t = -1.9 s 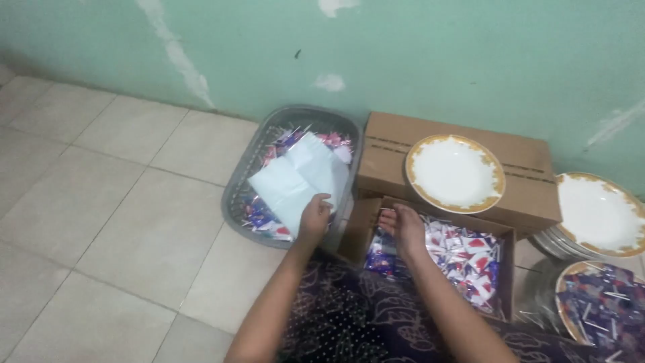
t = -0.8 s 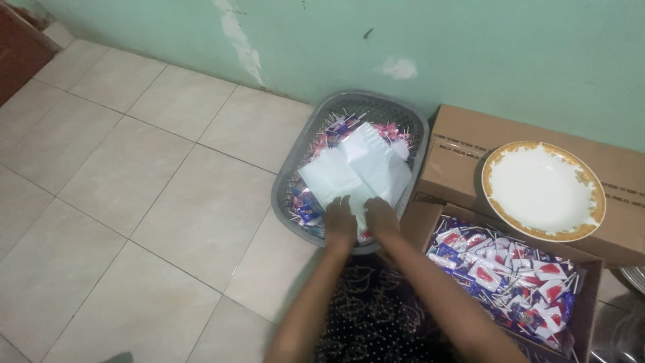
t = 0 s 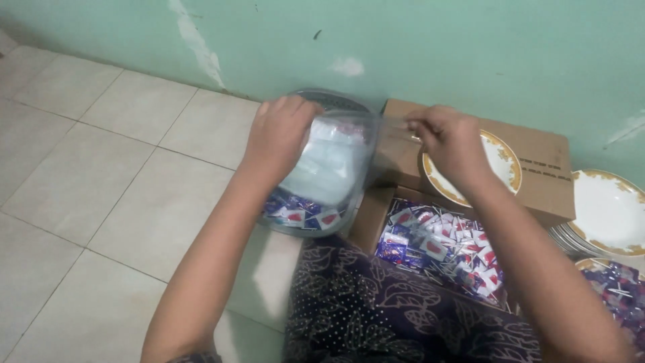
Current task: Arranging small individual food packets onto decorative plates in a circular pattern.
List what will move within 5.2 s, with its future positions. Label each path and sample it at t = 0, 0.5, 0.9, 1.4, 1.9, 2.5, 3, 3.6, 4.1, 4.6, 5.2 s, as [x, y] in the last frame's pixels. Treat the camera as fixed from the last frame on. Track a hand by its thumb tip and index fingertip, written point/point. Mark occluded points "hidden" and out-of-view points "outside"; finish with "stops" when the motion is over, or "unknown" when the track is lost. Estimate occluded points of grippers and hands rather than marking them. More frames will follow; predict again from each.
clear plastic bag: [353, 166] [606, 122] [507, 159] [476, 172] [481, 175] [484, 175] [483, 175] [485, 174] [476, 171] [477, 161] [449, 143]
left hand: [311, 122]/[314, 116] [525, 53]/[563, 42] [463, 206]/[459, 205] [454, 223]/[441, 222] [449, 222]/[437, 224] [461, 244]/[453, 226] [442, 220]/[436, 219] [457, 225]/[450, 225] [426, 218]/[429, 220] [417, 184]/[419, 180] [419, 163]/[416, 161]
right hand: [410, 127]/[406, 122] outside [548, 236]/[548, 229] [483, 242]/[481, 233] [473, 240]/[485, 242] [472, 241]/[480, 241] [476, 242]/[486, 243] [458, 234]/[463, 227] [495, 239]/[495, 237] [525, 205]/[527, 192] [493, 195]/[510, 205]

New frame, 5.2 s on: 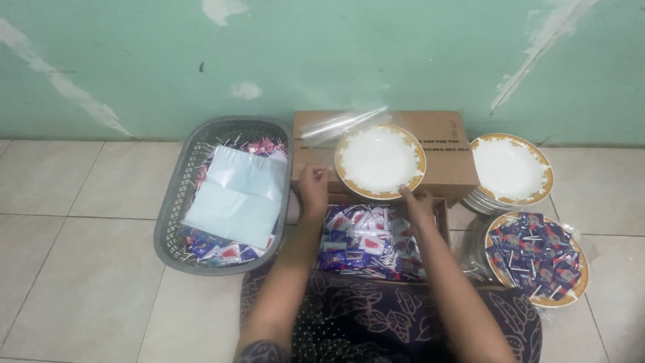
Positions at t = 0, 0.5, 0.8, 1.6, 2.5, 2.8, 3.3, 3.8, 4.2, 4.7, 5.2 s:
clear plastic bag: [348, 144] [354, 150] [357, 156] [357, 161] [358, 163] [358, 162] [359, 162] [364, 158] [371, 158] [379, 158] [382, 157]
white plate with gold rim: [380, 161] [394, 179] [415, 210] [368, 239] [376, 225] [376, 223] [380, 213] [392, 185] [392, 175] [382, 175] [381, 177]
left hand: [326, 170]/[323, 168] [329, 174]/[326, 172] [336, 176]/[337, 172] [342, 187]/[341, 186] [335, 191]/[337, 194] [333, 197]/[329, 183] [338, 202]/[319, 184] [350, 185]/[333, 175] [356, 179]/[340, 175] [348, 173]/[332, 166] [338, 172]/[330, 170]
right hand: [401, 182]/[422, 186] [414, 200]/[426, 194] [449, 226]/[453, 222] [402, 224]/[398, 220] [404, 214]/[399, 207] [405, 215]/[402, 189] [412, 208]/[414, 188] [426, 196]/[436, 185] [416, 192]/[434, 187] [430, 177]/[444, 171] [431, 180]/[435, 176]

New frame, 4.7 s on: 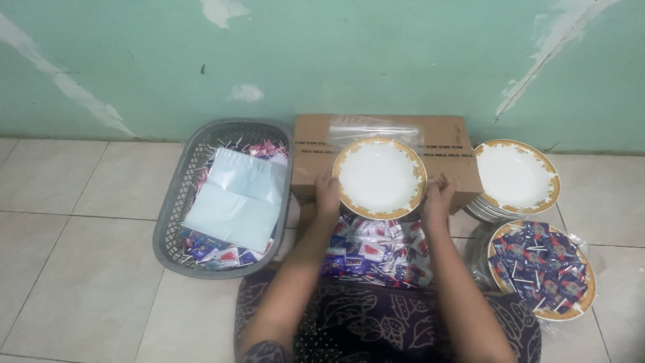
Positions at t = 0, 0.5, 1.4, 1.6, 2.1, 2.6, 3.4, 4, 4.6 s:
left hand: [343, 176]/[328, 169] [334, 175]/[327, 172] [346, 169]/[343, 163] [346, 166]/[344, 166] [347, 254]/[348, 248] [350, 251]/[355, 247] [342, 266]/[345, 260] [345, 258]/[343, 258] [347, 259]/[350, 256]
right hand: [428, 181]/[443, 176] [430, 184]/[435, 180] [421, 174]/[423, 168] [425, 171]/[428, 165] [419, 250]/[413, 244] [392, 257]/[391, 254] [380, 262]/[379, 257] [382, 250]/[383, 244] [413, 241]/[409, 231]

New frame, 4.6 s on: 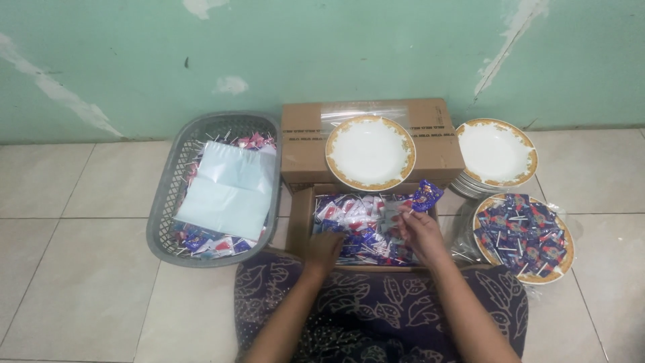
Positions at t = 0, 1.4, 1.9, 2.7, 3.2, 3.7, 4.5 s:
blue lollipop packet: [424, 196] [391, 209] [384, 215] [388, 193] [375, 169] [365, 168] [376, 138]
left hand: [342, 241]/[345, 239] [299, 170]/[300, 167] [308, 162]/[300, 159] [316, 169]/[314, 165] [345, 156]/[342, 157] stops
right hand: [405, 217]/[400, 208] [387, 233]/[384, 235] [381, 240]/[387, 224] [400, 216]/[403, 213] [399, 184]/[401, 186] [389, 178]/[389, 179] [385, 159]/[387, 160]

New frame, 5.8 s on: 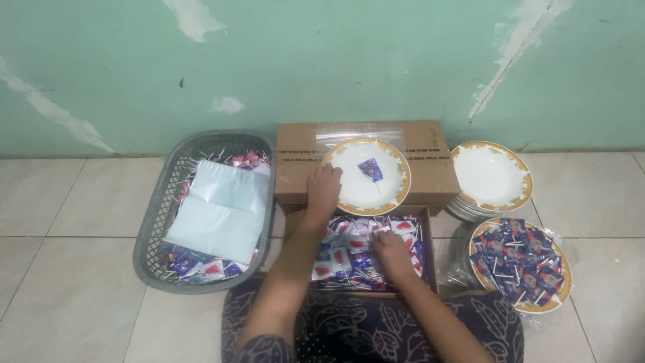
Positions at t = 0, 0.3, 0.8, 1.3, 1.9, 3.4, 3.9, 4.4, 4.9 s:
gray plastic basket of lollipops: [206, 211] [206, 211] [206, 211] [206, 211] [203, 211] [194, 209] [188, 209] stops
blue lollipop packet: hidden [384, 225] [368, 176] [362, 167] stops
left hand: [340, 184]/[339, 177] [341, 173]/[337, 173] [339, 171]/[337, 173] [342, 184]/[343, 176] [270, 240]/[266, 220] [219, 281]/[214, 274] [326, 258]/[324, 250] [344, 292]/[350, 281] [332, 272]/[342, 266]
right hand: [375, 250]/[374, 250] [390, 235]/[389, 233] [378, 194]/[377, 192] [381, 192]/[381, 188] [383, 249]/[383, 247] [253, 238]/[257, 224] [412, 263]/[410, 257] [370, 276]/[369, 275] [375, 267]/[372, 261]

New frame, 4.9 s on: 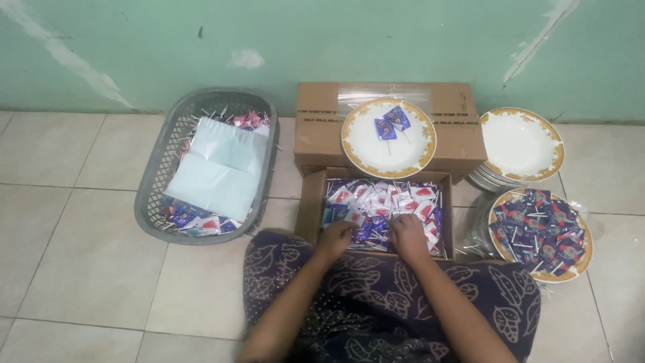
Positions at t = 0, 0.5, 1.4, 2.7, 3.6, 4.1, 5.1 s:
blue lollipop packet: hidden hidden [372, 213] [371, 142] [372, 131] stops
left hand: [349, 232]/[359, 226] [349, 233]/[351, 224] [358, 226]/[358, 224] [368, 155]/[367, 156] [382, 158]/[381, 162] [384, 157]/[386, 153] [331, 206]/[334, 201]
right hand: [392, 229]/[389, 224] [388, 221]/[386, 219] [399, 224]/[394, 220] [395, 221]/[394, 218] [395, 220]/[394, 219] [396, 218]/[396, 217] [411, 165]/[408, 165]

